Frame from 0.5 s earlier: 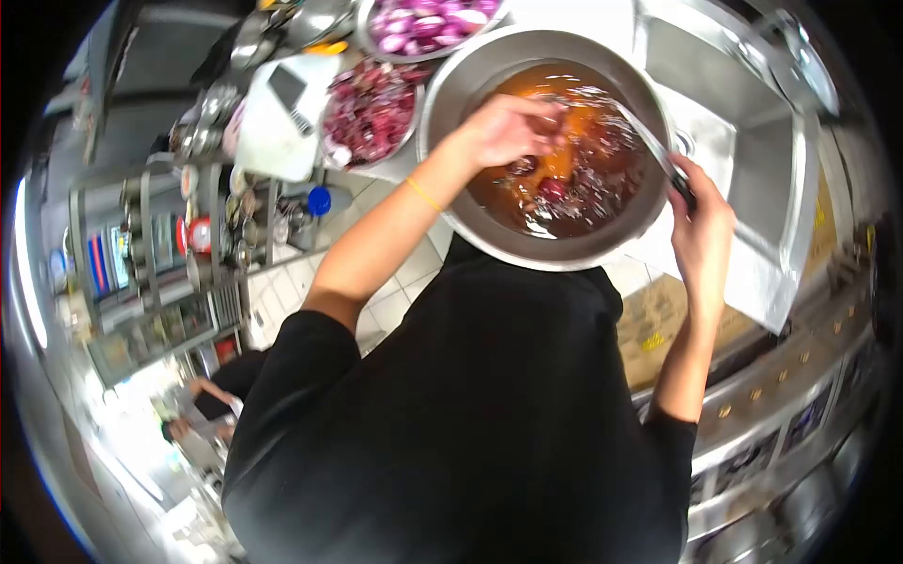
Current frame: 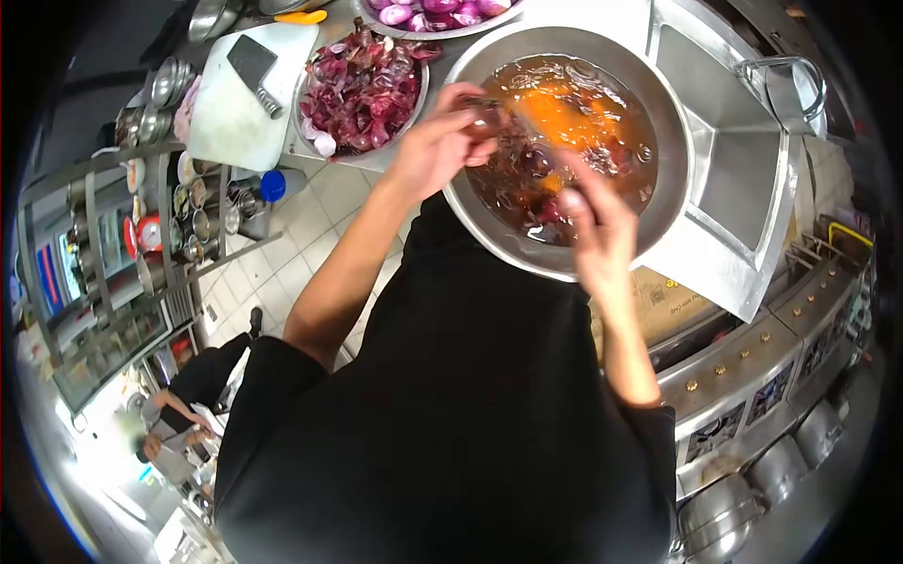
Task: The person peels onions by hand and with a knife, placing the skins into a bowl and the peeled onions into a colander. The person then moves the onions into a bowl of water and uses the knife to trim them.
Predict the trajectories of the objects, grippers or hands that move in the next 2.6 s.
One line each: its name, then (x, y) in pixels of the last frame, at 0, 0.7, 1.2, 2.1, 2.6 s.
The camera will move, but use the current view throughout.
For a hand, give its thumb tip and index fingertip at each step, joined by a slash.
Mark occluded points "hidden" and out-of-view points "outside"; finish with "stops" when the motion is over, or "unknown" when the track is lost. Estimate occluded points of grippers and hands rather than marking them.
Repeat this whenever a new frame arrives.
small paring knife: (545, 148) (287, 119) (300, 85) (291, 73) (304, 57)
small red onion: (484, 117) (262, 115) (279, 88) (272, 95) (267, 96)
left hand: (470, 108)/(484, 89) (269, 119)/(263, 101) (283, 94)/(278, 73) (266, 99)/(282, 77) (259, 92)/(283, 76)
right hand: (566, 189)/(563, 153) (297, 137)/(293, 118) (302, 100)/(310, 84) (290, 84)/(293, 76) (304, 71)/(308, 59)

